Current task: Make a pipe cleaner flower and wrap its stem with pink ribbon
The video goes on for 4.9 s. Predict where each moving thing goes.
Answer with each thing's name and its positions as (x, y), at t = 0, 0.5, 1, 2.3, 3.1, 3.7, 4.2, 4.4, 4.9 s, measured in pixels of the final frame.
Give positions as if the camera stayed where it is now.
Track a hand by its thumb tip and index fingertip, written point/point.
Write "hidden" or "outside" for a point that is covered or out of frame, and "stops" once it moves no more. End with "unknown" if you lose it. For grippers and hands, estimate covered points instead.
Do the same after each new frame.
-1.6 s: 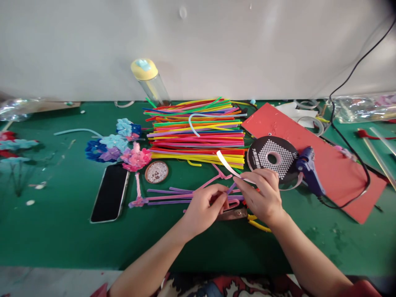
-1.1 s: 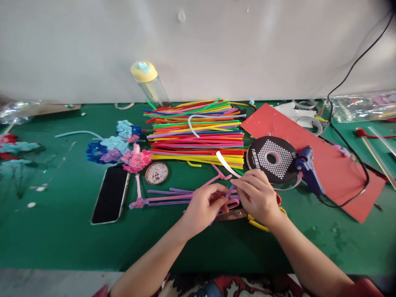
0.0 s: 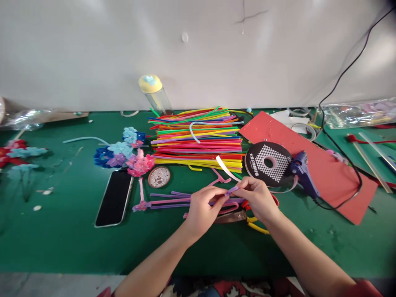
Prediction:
short purple pipe cleaner: (231, 191) (229, 190) (231, 189) (246, 166) (246, 160) (248, 162) (247, 154) (249, 153) (246, 167)
left hand: (227, 196)/(229, 195) (223, 193)/(227, 195) (222, 198)/(231, 195) (229, 171)/(237, 169) (239, 165)/(241, 165) (238, 165)/(242, 174) (230, 164)/(239, 161) (232, 167)/(242, 160) (243, 165)/(242, 179)
right hand: (231, 191)/(240, 192) (229, 191)/(231, 190) (234, 191)/(232, 193) (253, 168)/(254, 173) (250, 165)/(254, 171) (250, 159)/(249, 165) (251, 159)/(247, 147) (246, 158)/(247, 160) (259, 159)/(248, 178)

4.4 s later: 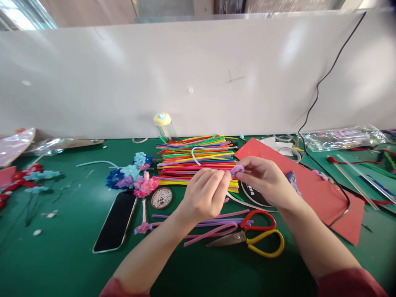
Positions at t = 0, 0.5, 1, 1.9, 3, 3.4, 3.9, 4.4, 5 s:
short purple pipe cleaner: (236, 171) (235, 181) (236, 173) (236, 185) (228, 191) (233, 172) stops
left hand: (225, 182)/(232, 176) (233, 179)/(233, 191) (225, 178)/(230, 177) (239, 183)/(233, 194) (239, 184)/(230, 191) (223, 176)/(227, 177) (226, 177)/(230, 180) (233, 177)/(232, 180) (230, 176)/(229, 188)
right hand: (234, 174)/(235, 176) (244, 175)/(236, 188) (236, 173)/(233, 169) (243, 178)/(238, 184) (246, 177)/(236, 193) (235, 170)/(235, 163) (234, 172)/(230, 177) (235, 171)/(235, 166) (233, 174)/(237, 174)

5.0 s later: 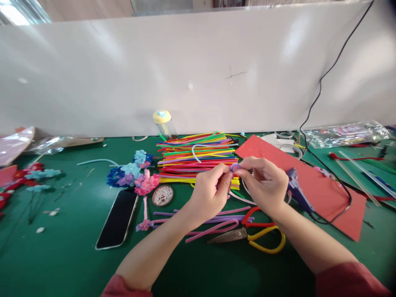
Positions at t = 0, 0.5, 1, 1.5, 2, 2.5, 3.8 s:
left hand: (232, 172)/(230, 185) (230, 173)/(227, 186) (226, 172)/(224, 188) (227, 169)/(224, 188) (234, 174)/(232, 185) (230, 175)/(230, 182) (219, 176)/(226, 185)
right hand: (235, 171)/(239, 170) (233, 171)/(235, 172) (232, 174)/(231, 178) (230, 178)/(231, 178) (237, 175)/(236, 180) (234, 170)/(234, 172) (228, 175)/(234, 180)

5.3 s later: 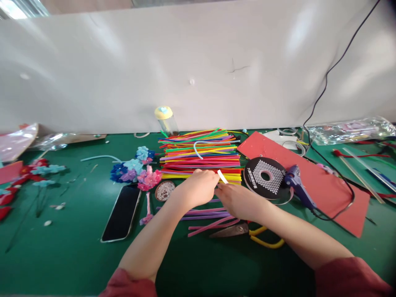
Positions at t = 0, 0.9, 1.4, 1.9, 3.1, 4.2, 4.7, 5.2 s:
short purple pipe cleaner: (215, 200) (215, 195) (223, 191) (230, 177) (239, 166) (238, 174) (237, 161) (242, 165)
left hand: (210, 184)/(216, 188) (229, 181)/(232, 187) (236, 180)/(230, 188) (233, 182)/(230, 183) (234, 172)/(233, 172) (237, 175)/(238, 183) (228, 167)/(230, 173) (229, 172)/(234, 174)
right hand: (226, 199)/(218, 198) (241, 174)/(239, 180) (248, 166)/(241, 170) (248, 164)/(244, 168) (239, 168)/(248, 168) (239, 170)/(241, 174) (238, 172)/(235, 159) (238, 166)/(237, 169)

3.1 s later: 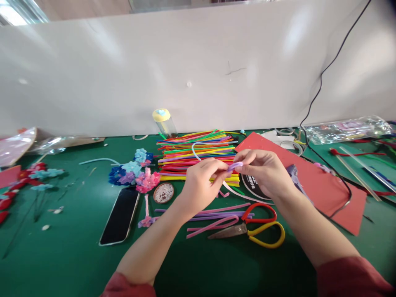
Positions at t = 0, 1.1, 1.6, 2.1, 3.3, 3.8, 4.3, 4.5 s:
short purple pipe cleaner: (235, 167) (234, 174) (232, 162) (238, 165) (237, 163) (240, 171) (230, 194) (233, 193)
left hand: (230, 172)/(229, 173) (232, 175)/(233, 183) (224, 168)/(226, 174) (225, 173)/(230, 174) (227, 172)/(230, 171) (234, 177)/(232, 188) (243, 185)/(235, 195) (244, 180)/(237, 190)
right hand: (234, 168)/(243, 168) (234, 170)/(236, 174) (234, 172)/(231, 159) (234, 166)/(233, 169) (235, 163)/(233, 166) (242, 167)/(236, 174) (244, 173)/(240, 188) (245, 171)/(241, 185)

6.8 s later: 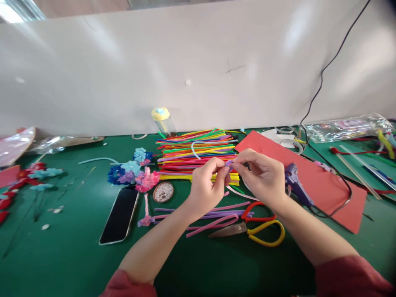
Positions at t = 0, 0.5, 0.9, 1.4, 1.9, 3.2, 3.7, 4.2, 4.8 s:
left hand: (229, 167)/(226, 177) (227, 167)/(225, 177) (226, 167)/(225, 175) (228, 167)/(226, 176) (231, 166)/(228, 172) (228, 169)/(227, 176) (221, 167)/(226, 172) (219, 164)/(222, 171) (220, 167)/(225, 176)
right hand: (235, 165)/(234, 166) (235, 166)/(234, 168) (234, 167)/(233, 171) (232, 169)/(232, 175) (232, 168)/(231, 171) (231, 168)/(232, 169) (229, 165)/(231, 168) (226, 164)/(230, 169) (228, 168)/(235, 173)

